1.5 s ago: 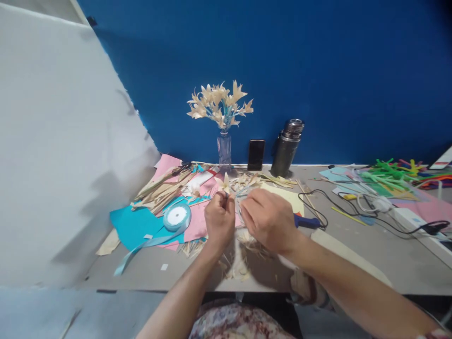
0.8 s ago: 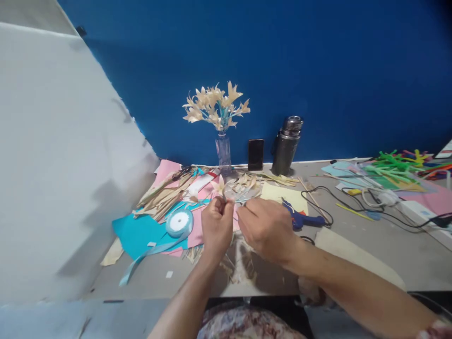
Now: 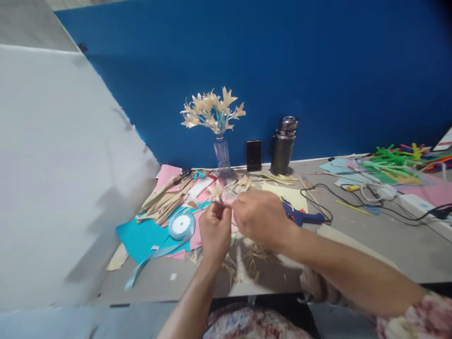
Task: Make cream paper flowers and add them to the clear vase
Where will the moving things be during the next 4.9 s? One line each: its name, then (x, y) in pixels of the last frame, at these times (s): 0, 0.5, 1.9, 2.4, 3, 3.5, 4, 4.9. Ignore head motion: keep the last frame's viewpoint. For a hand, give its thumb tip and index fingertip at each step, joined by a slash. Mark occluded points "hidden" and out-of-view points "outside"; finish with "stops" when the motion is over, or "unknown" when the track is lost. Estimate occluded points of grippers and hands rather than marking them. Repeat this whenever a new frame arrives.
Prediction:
cream paper flower sprig with blue stems: (226, 199) (227, 198) (231, 197) (230, 196) (227, 192) (217, 187) (218, 170) (238, 161)
left hand: (229, 206)/(229, 213) (225, 203)/(223, 210) (234, 203)/(232, 202) (232, 203)/(224, 215) (231, 200)/(221, 215) (220, 192)/(212, 205) (221, 183)/(220, 179) (239, 167)/(242, 171)
right hand: (237, 209)/(239, 215) (228, 206)/(231, 214) (236, 198)/(240, 200) (235, 201)/(237, 202) (234, 200)/(238, 204) (235, 212)/(231, 212) (234, 198)/(235, 211) (242, 173)/(238, 178)

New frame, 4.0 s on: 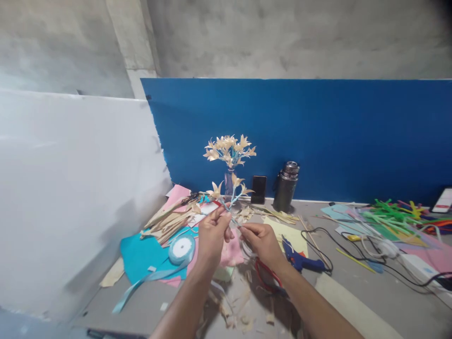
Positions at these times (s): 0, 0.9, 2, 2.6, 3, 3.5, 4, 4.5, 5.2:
cream paper flower sprig with blue stems: (230, 201) (248, 196) (241, 199) (237, 205) (238, 206) (236, 208) (235, 207) (236, 210) (238, 210)
left hand: (233, 213)/(230, 209) (249, 201)/(250, 204) (242, 210)/(241, 217) (239, 218)/(240, 223) (240, 218)/(241, 222) (238, 215)/(238, 225) (240, 216)/(240, 225) (240, 224)/(238, 235) (245, 220)/(243, 230)
right hand: (241, 229)/(240, 241) (251, 207)/(246, 210) (246, 211)/(242, 210) (250, 205)/(248, 212) (246, 205)/(248, 210) (245, 210)/(245, 216) (245, 210)/(246, 208) (238, 216)/(237, 224) (250, 210)/(248, 216)

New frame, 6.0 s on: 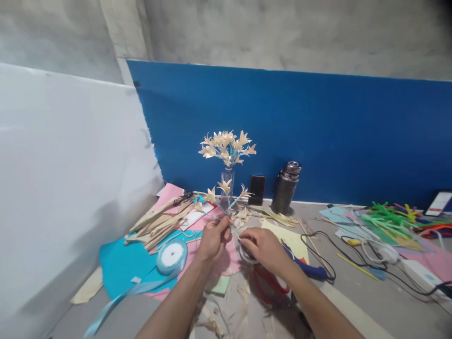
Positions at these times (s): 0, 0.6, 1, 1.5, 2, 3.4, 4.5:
cream paper flower sprig with blue stems: (227, 202) (234, 194) (250, 192) (245, 193) (268, 201) (261, 198) (257, 205)
left hand: (230, 216)/(231, 223) (242, 226)/(244, 230) (242, 241)/(246, 240) (254, 240)/(254, 242) (245, 243)/(250, 245) (245, 236)/(247, 231) (251, 223)/(252, 223)
right hand: (243, 240)/(240, 244) (252, 221)/(248, 225) (250, 223)/(249, 233) (251, 221)/(248, 227) (258, 215)/(252, 219) (261, 215)/(254, 217) (267, 214)/(261, 216)

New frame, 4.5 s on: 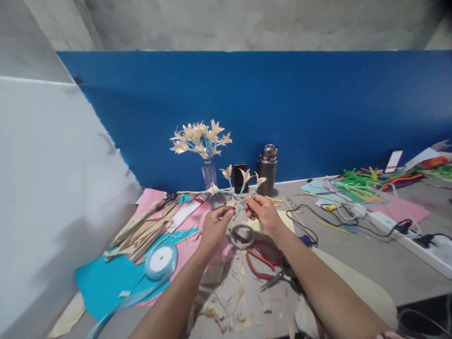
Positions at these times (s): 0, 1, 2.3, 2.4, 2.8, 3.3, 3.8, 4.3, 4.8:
cream paper flower sprig with blue stems: (238, 193) (241, 190) (245, 201) (245, 203) (246, 196) (251, 206) (242, 190) (261, 186) (249, 197)
left hand: (235, 212)/(237, 211) (244, 202)/(244, 198) (246, 206)/(243, 207) (247, 208)/(244, 208) (245, 203)/(244, 207) (241, 196)/(239, 188) (235, 216)/(239, 219) (217, 213)/(222, 215) (234, 224)/(236, 228)
right hand: (247, 199)/(243, 203) (248, 196)/(249, 203) (246, 200)/(246, 206) (245, 202)/(246, 207) (248, 200)/(248, 203) (250, 199)/(249, 203) (240, 206)/(239, 206) (245, 201)/(242, 204) (235, 214)/(234, 216)

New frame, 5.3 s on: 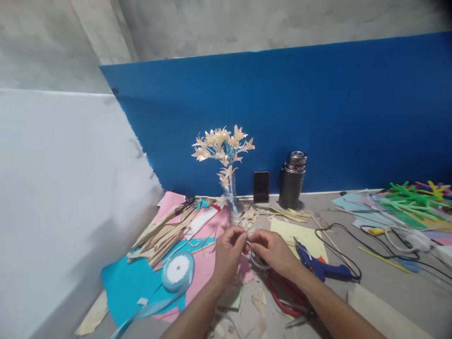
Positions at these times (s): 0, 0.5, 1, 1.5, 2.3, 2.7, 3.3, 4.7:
cream paper flower sprig with blue stems: (230, 193) (224, 197) (243, 195) (227, 193) (231, 212) (224, 221) (230, 218) (239, 205)
left hand: (247, 233)/(247, 237) (246, 235)/(247, 238) (246, 236)/(246, 240) (242, 230)/(241, 230) (236, 226)/(244, 226) (234, 228)/(237, 229) (234, 229)/(237, 235) (238, 227)/(237, 227)
right hand: (251, 245)/(249, 249) (250, 248)/(252, 250) (249, 250)/(250, 254) (251, 251)/(251, 255) (252, 249)/(250, 252) (250, 253)/(247, 257) (246, 257)/(243, 260) (246, 259)/(242, 265)

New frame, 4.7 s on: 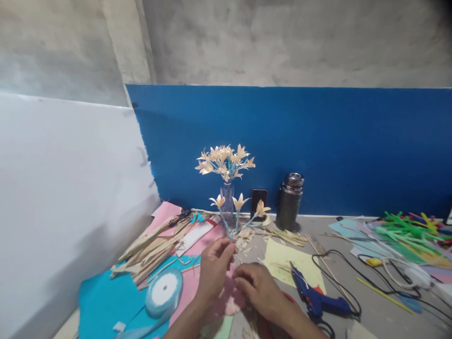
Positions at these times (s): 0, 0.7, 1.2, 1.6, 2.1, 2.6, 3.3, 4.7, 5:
cream paper flower sprig with blue stems: (237, 221) (233, 220) (244, 229) (252, 214) (268, 178) (268, 173) (191, 209) (193, 202) (223, 195)
flat white packet with red edge: (196, 236) (196, 236) (196, 236) (196, 236) (196, 236) (196, 236) (196, 236) (217, 245) (221, 239)
left hand: (234, 244)/(234, 245) (235, 245)/(234, 247) (245, 251)/(243, 254) (240, 249)/(241, 247) (245, 251)/(243, 256) (244, 255)/(241, 255) (220, 289)/(232, 287) unknown
right hand: (240, 282)/(235, 289) (239, 279)/(231, 281) (242, 267)/(239, 271) (248, 247)/(245, 253) (265, 200)/(264, 205) (266, 198)/(265, 202) (198, 231)/(199, 236) (204, 218)/(204, 225) (220, 215)/(220, 223)

